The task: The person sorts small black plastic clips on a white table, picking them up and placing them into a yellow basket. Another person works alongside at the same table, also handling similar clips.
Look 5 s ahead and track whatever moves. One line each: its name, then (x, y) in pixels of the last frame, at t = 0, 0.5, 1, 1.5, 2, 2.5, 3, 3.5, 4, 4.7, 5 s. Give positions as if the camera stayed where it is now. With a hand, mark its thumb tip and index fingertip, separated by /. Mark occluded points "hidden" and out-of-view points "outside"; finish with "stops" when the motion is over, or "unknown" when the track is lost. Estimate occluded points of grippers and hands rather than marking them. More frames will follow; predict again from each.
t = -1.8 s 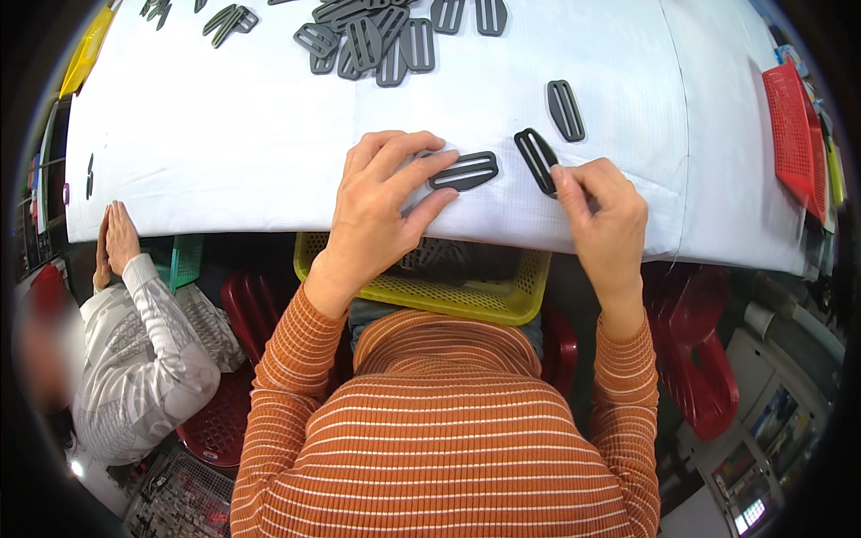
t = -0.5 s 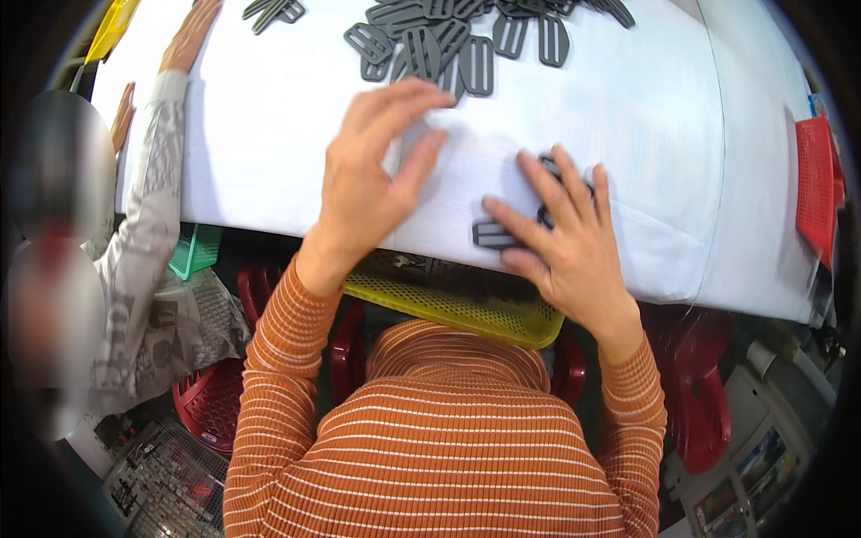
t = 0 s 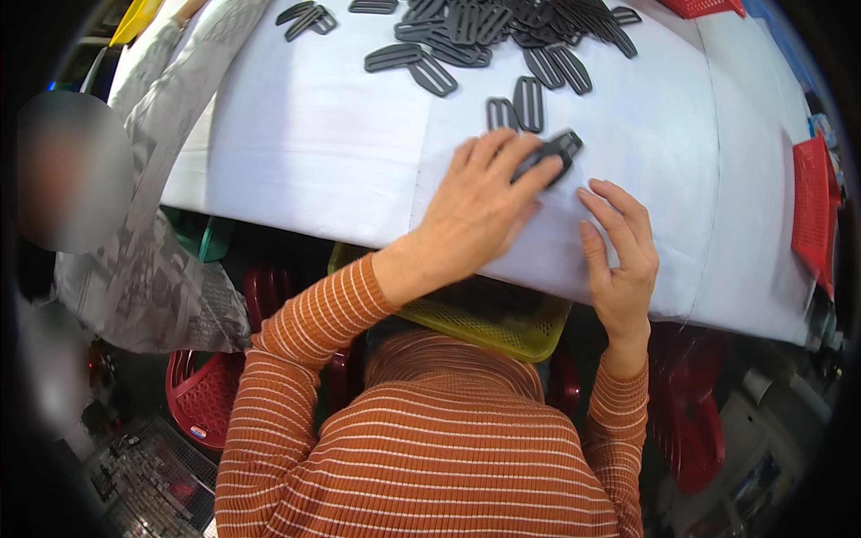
black plastic clip: (393, 56) (449, 161) (490, 197) (475, 193) (475, 206) (516, 162) (516, 135) (516, 107) (505, 111) (601, 180) (632, 225)
black plastic clip: (561, 149) (565, 169) stops
left hand: (523, 194)/(552, 153) (427, 168)/(446, 128) (474, 199)/(489, 162) (465, 202)/(476, 167) (465, 200)/(460, 179) (513, 174)/(530, 143) (524, 176)/(543, 151) (487, 141)/(512, 109) (478, 129)/(498, 97) (554, 228)/(566, 195) (480, 195)/(493, 161)
right hand: (581, 229)/(582, 198) (518, 244)/(513, 199) (492, 248)/(510, 189) (475, 249)/(490, 196) (516, 232)/(517, 200) (526, 43)/(533, 9) (551, 60)/(548, 28) (508, 98)/(509, 50) (492, 117)/(494, 68) (641, 134)/(603, 153) (641, 177)/(639, 174)

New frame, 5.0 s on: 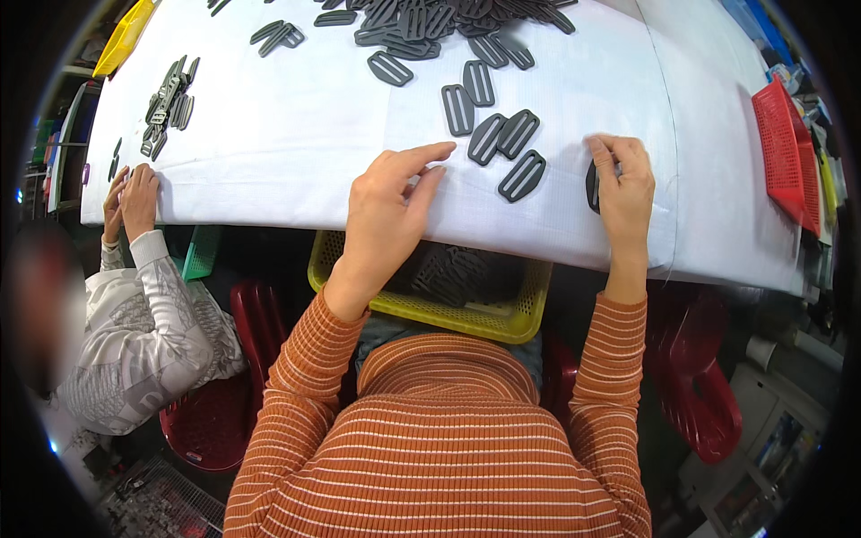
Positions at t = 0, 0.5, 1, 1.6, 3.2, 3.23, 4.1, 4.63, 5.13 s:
black plastic clip: (595, 186) hidden hidden hidden (589, 163) stops
black plastic clip: (487, 139) (476, 154) hidden hidden (471, 184) stops
black plastic clip: (517, 132) (528, 141) (540, 146) (534, 148) (549, 191) (550, 191) (550, 180) (547, 165) (521, 145)
black plastic clip: (522, 175) (522, 175) (522, 175) (522, 175) (522, 175) (522, 175) (522, 175) (522, 175) (546, 210)
left hand: (439, 173)/(446, 140) (458, 186)/(467, 159) (516, 172)/(518, 147) (504, 172)/(512, 149) (519, 182)/(540, 161) (520, 182)/(541, 161) (522, 164)/(537, 145) (519, 149)/(537, 126) (405, 124)/(401, 111)
right hand: (594, 139)/(593, 138) (542, 152)/(534, 121) (529, 185)/(535, 149) (534, 178)/(542, 151) (549, 248)/(558, 204) (545, 242)/(553, 198) (544, 252)/(559, 189) (626, 236)/(645, 202) (552, 248)/(562, 216)

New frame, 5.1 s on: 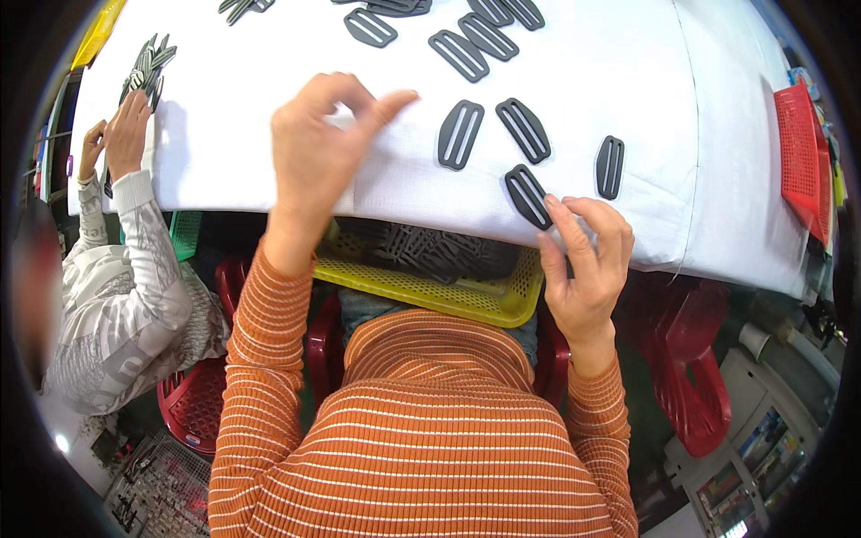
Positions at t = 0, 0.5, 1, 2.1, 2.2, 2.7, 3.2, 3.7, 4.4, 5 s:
yellow perforated plastic basket: (424, 269) (424, 269) (424, 269) (424, 269) (424, 269) (424, 269) (424, 269) (424, 269) (404, 252) (408, 266)
black plastic clip: (459, 55) (459, 55) (459, 55) (438, 113) (457, 132) (457, 132) (457, 132) (457, 132) hidden hidden
black plastic clip: (488, 36) (488, 36) (488, 36) (458, 86) (456, 97) (456, 97) (456, 97) (456, 97) (444, 192) hidden
black plastic clip: (529, 196) (509, 172) (501, 186) (495, 202) (495, 202) (495, 202) (495, 202) (495, 202) hidden hidden
black plastic clip: (370, 27) hidden hidden (355, 28) (358, 33) (393, 113) (400, 121) (396, 114) (362, 129) (371, 190)
black plastic clip: (480, 25) (480, 25) (480, 25) (480, 25) (480, 25) (480, 25) (480, 25) (480, 25) (434, 158) hidden
black plastic clip: (508, 23) (508, 23) (508, 23) (508, 23) (508, 23) (495, 11) (489, 53) (489, 53) (442, 149) hidden
left hand: (380, 102)/(377, 88) (447, 151)/(501, 148) (449, 160)/(499, 158) (337, 61)/(342, 17) (348, 66)/(352, 26) (365, 129)/(379, 104) (357, 132)/(375, 105) (355, 116)/(368, 88) (408, 311)/(413, 285) (428, 336)/(436, 323)
right hand: (538, 235)/(549, 202) (489, 229)/(501, 174) (491, 247)/(504, 194) (439, 160)/(438, 107) (443, 119)/(445, 72) (495, 28)/(498, 8) (542, 61)/(533, 46) (496, 147)/(523, 71) (417, 252)/(402, 181) (392, 257)/(373, 206)

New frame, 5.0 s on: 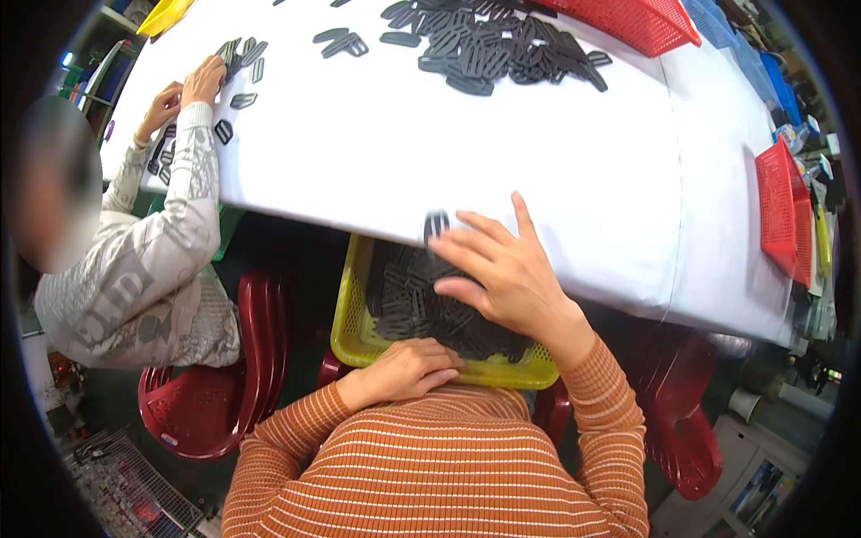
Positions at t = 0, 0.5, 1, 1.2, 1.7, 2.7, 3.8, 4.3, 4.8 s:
yellow perforated plastic basket: (441, 309) (454, 314) (457, 323) (457, 323) (457, 323) (457, 323) (457, 323) (457, 323) (427, 328)
black plastic clip: hidden hidden hidden hidden hidden (455, 205) (458, 208) (460, 186) (460, 186)
black plastic clip: hidden hidden hidden hidden hidden (580, 228) (516, 243) (531, 220) (531, 220)
bunch of black plastic clips: (568, 61) (553, 65) (533, 142) (540, 184) (549, 167) (561, 175) stops
black plastic clip: hidden hidden (483, 108) (472, 131) stops
black plastic clip: hidden hidden (501, 111) (498, 135) stops
left hand: (453, 375)/(460, 365) (460, 336)/(467, 324) (517, 282)/(532, 263) (486, 238)/(502, 218) (496, 204)/(516, 176) (435, 220)/(447, 205) (438, 222)/(451, 211) (345, 262)/(337, 248) (348, 324)/(352, 279)
right hand: (443, 293)/(434, 245) (560, 40)/(560, 41) (527, 138)/(518, 127) (561, 188)/(553, 178) (503, 236)/(526, 200) (562, 264)/(567, 242) (531, 273)/(526, 257) (562, 333)/(573, 341) (486, 325)/(486, 283)

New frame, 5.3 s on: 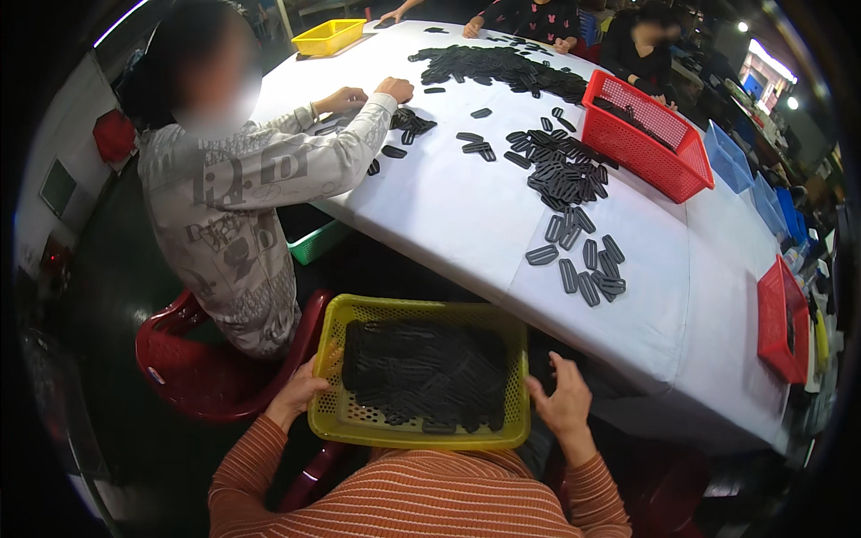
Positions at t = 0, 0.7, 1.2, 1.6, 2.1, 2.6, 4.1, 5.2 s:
yellow perforated plastic basket: (421, 371) (476, 335) (673, 185) (708, 151) (728, 141) (716, 76) (744, 272) (720, 281)
left hand: (328, 389)/(337, 348) (262, 350)/(277, 290) (519, 169)/(529, 143) (606, 56)/(612, 60) (537, 122)/(543, 128) (542, 150)/(547, 154) (593, 232)/(598, 234) (550, 164)/(568, 160)
right hand: (528, 382)/(550, 357) (524, 373)/(523, 319) (710, 295)/(688, 270) (784, 180)/(770, 183) (762, 141)/(773, 146) (725, 110)/(739, 78) (739, 342)/(731, 333) (705, 373)/(708, 356)

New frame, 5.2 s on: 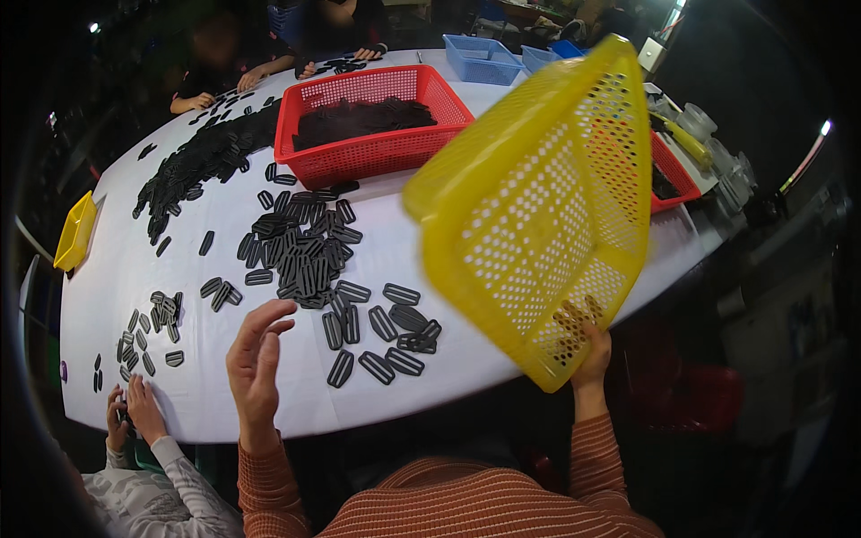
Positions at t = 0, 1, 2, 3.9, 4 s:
yellow perforated plastic basket: (545, 222) (422, 468) (409, 464) stops
black plastic clip: (340, 369) (340, 369) (358, 382) stops
black plastic clip: (377, 367) (377, 367) (388, 384) (395, 385) (395, 385)
black plastic clip: (332, 331) (332, 331) (332, 331) (324, 355) (324, 356)
left hand: (271, 334)/(284, 305) (344, 499)/(332, 466) (361, 391)/(350, 373) (304, 354)/(305, 341) (304, 353)/(306, 338)
right hand: (587, 322)/(580, 296) (518, 443)/(518, 423) (392, 387)/(386, 365) (364, 310)/(359, 303) (365, 308)/(357, 301)

